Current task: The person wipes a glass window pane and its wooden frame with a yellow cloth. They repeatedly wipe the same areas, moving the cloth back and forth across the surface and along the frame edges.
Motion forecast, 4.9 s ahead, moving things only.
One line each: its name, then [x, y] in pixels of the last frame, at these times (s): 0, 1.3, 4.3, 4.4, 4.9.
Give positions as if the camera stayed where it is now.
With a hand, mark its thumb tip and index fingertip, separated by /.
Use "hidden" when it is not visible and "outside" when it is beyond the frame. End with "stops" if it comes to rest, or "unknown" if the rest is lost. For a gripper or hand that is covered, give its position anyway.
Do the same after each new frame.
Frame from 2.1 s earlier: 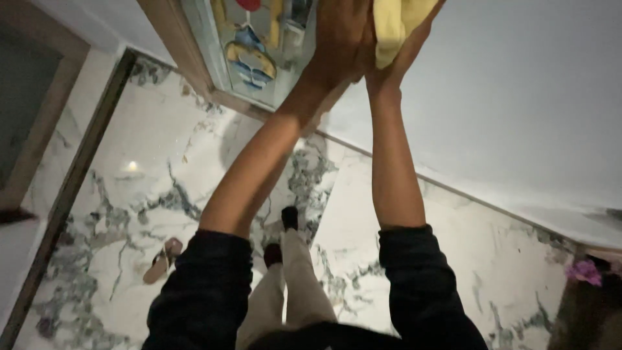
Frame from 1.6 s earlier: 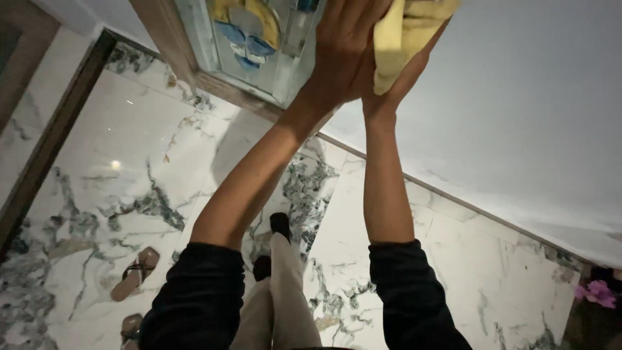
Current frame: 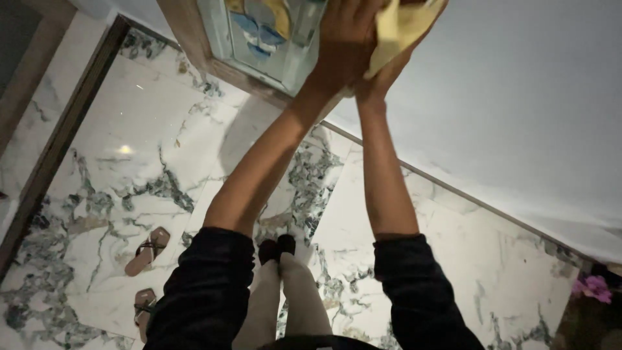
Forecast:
yellow cloth: [400, 29] outside outside outside [204, 62]
left hand: [388, 24]/outside outside outside outside [204, 49]/[214, 34]
right hand: [382, 23]/[414, 1] outside outside outside [198, 51]/[233, 69]

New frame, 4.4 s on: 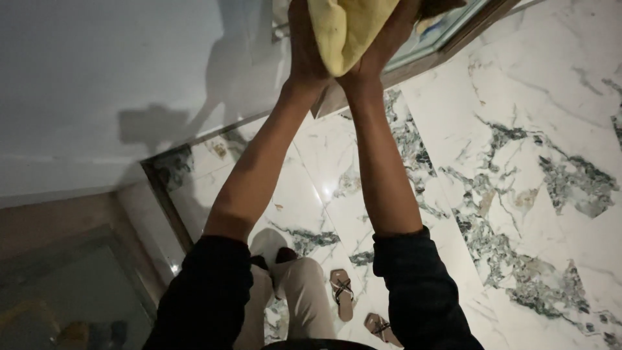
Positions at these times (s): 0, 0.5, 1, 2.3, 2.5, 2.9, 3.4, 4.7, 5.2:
yellow cloth: [348, 29] [325, 109] [351, 167] outside outside outside outside hidden outside
left hand: [346, 17]/outside [320, 97]/[314, 77] [296, 145]/[295, 116] outside outside outside outside unknown
right hand: [333, 10]/outside [310, 106]/[357, 88] [376, 177]/[417, 154] outside outside outside outside unknown

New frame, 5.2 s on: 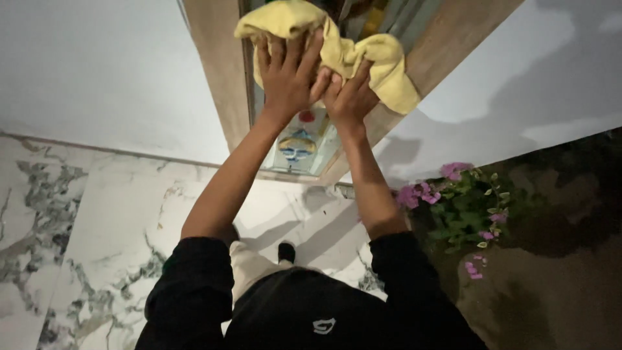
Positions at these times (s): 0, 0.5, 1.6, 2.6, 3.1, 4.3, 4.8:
yellow cloth: [340, 51] [381, 16] hidden [350, 29] [344, 63] [356, 58] [309, 115]
right hand: [336, 66]/[374, 49] [354, 5]/outside unknown

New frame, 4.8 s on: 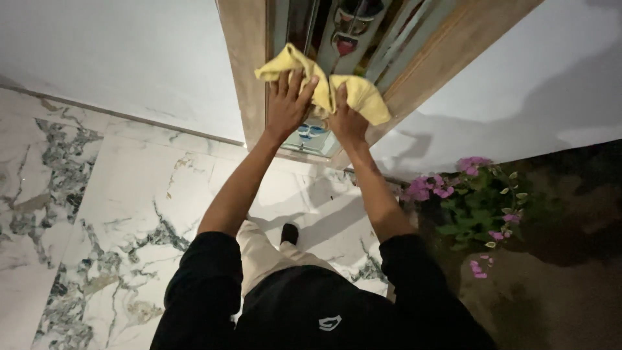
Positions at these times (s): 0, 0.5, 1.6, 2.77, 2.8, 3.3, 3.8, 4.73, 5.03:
yellow cloth: [326, 87] [384, 13] [370, 6] [364, 16] [359, 24] [326, 92] [364, 24] [454, 32] [457, 11]
left hand: [314, 99]/[315, 75] [352, 19]/outside [343, 18]/outside [344, 24]/outside [339, 34]/[330, 4] [316, 103]/[314, 80] [342, 39]/[333, 6] [402, 44]/outside [429, 20]/outside
right hand: [334, 105]/[349, 81] outside [352, 14]/outside [361, 28]/[394, 5] [355, 36]/[390, 14] [333, 111]/[348, 86] [355, 35]/[397, 12] [390, 64]/[427, 37] [436, 17]/outside

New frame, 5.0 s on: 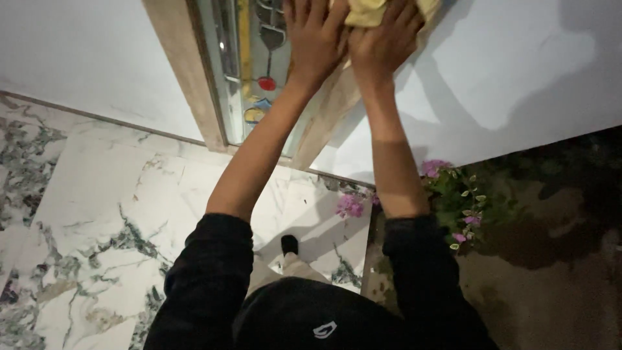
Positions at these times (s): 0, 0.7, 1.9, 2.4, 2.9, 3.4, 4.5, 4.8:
yellow cloth: [374, 12] [321, 93] [356, 12] [294, 96] [353, 183] [481, 316] [566, 326] [571, 343]
left hand: [350, 20]/outside [307, 109]/[312, 85] unknown
right hand: [358, 17]/outside [328, 117]/[344, 96] [353, 7]/outside [308, 111]/[323, 99] [354, 201]/[377, 195] [483, 335]/[505, 339] outside/[604, 349] outside/[617, 346]

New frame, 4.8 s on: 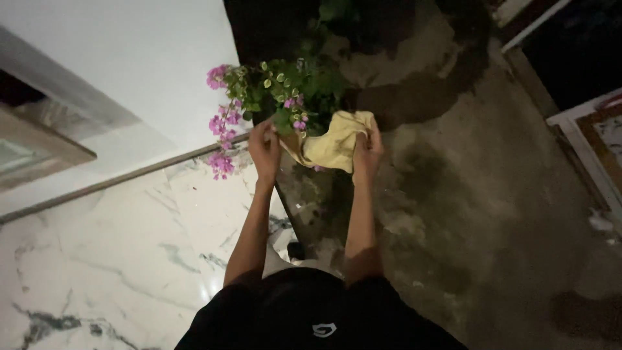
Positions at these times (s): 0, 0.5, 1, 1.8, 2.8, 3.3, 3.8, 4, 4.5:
yellow cloth: [332, 144] [303, 157] [235, 200] [322, 172] [264, 142] [186, 135] [159, 114] [127, 89] outside
left hand: [275, 130]/[272, 124] [312, 194]/[298, 163] [198, 223]/[194, 213] [278, 172]/[273, 160] [207, 152]/[201, 145] [135, 158]/[114, 146] [104, 135]/[82, 128] [83, 119]/[56, 115] outside
right hand: [360, 134]/[370, 119] [317, 153]/[323, 132] [260, 198]/[265, 166] [369, 155]/[375, 153] [319, 123]/[316, 121] [242, 115]/[247, 109] [216, 85]/[222, 79] [191, 62]/[194, 52] [41, 60]/[36, 14]

